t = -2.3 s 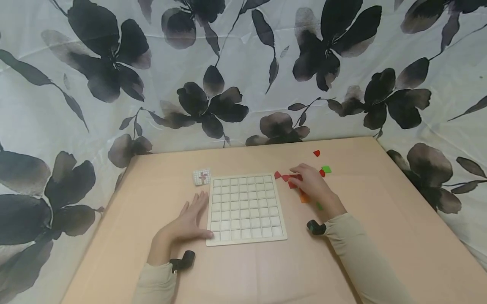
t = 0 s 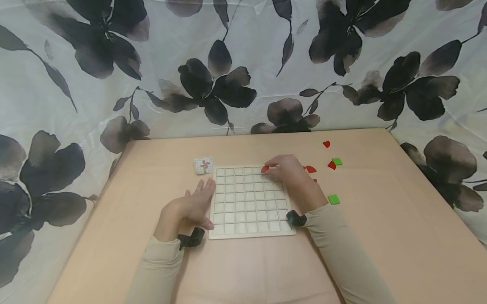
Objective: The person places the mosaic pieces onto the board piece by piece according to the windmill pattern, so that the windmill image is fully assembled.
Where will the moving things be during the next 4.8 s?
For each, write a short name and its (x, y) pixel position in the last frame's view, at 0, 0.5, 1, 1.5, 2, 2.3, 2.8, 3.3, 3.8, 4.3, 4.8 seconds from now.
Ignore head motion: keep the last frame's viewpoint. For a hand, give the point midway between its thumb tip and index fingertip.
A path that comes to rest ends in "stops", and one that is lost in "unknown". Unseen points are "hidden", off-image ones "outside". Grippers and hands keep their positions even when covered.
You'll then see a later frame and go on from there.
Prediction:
red quarter-circle mosaic piece: (265, 169) (250, 177) stops
right hand: (264, 170) (249, 177) (247, 179) (247, 180) (247, 180) (261, 168) (300, 165) (300, 171) stops

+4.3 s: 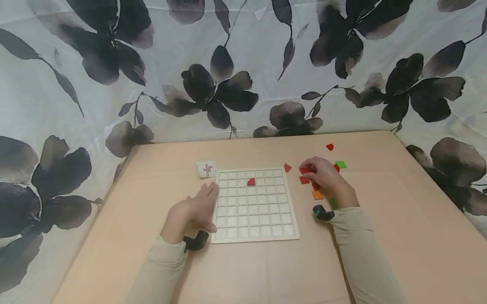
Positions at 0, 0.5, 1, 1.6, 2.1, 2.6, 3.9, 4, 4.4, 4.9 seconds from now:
red quarter-circle mosaic piece: (304, 170) (307, 168) (305, 164) (299, 162) (284, 166) (269, 177) (254, 186) stops
right hand: (301, 173) (303, 172) (303, 167) (297, 162) (283, 167) (267, 177) (252, 190) stops

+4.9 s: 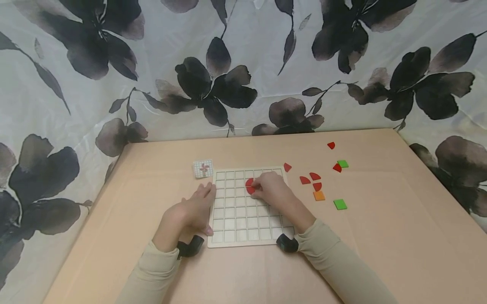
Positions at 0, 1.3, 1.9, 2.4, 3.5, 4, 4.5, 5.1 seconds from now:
red quarter-circle mosaic piece: (304, 180) (304, 180) (304, 179) (304, 179) (274, 180) (262, 190) stops
right hand: (250, 193) (251, 191) (274, 174) (301, 179) (271, 184) (258, 192) stops

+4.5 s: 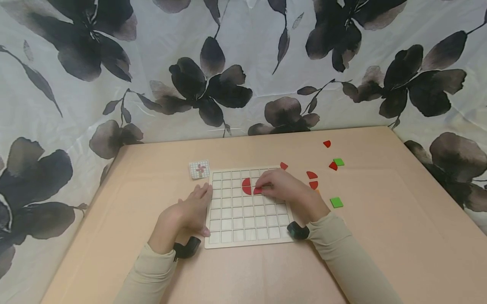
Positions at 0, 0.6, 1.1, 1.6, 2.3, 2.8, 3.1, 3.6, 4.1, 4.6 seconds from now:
red quarter-circle mosaic piece: (284, 165) (284, 165) (284, 165) (284, 165) (284, 166) (286, 172) (286, 172) (287, 173) (285, 171) (272, 178)
right hand: (256, 191) (256, 191) (257, 190) (260, 185) (282, 166) (285, 172) (286, 175) (286, 176) (284, 174) (268, 181)

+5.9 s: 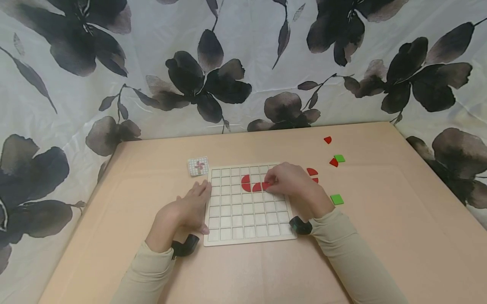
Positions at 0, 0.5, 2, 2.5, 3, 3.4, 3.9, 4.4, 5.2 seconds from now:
red quarter-circle mosaic piece: (312, 171) (312, 171) hidden (310, 171) (311, 170) (309, 164) (272, 169) (248, 191) (245, 198)
right hand: (265, 188) (263, 187) (279, 170) (313, 172) (311, 174) (307, 167) (270, 172) (245, 195) (245, 200)

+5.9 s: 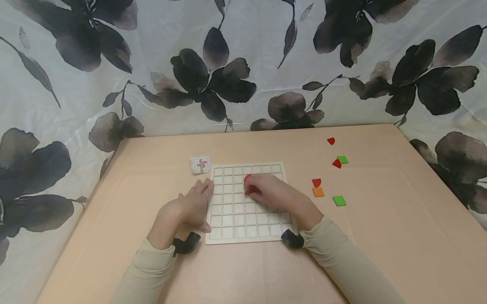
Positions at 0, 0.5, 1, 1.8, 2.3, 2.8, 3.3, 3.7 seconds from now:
red quarter-circle mosaic piece: (250, 191) (250, 184) (250, 185) (249, 186) (247, 192) (247, 192) (243, 192) (240, 195)
right hand: (246, 196) (247, 189) (247, 189) (246, 188) (245, 192) (246, 192) (239, 191) (237, 192)

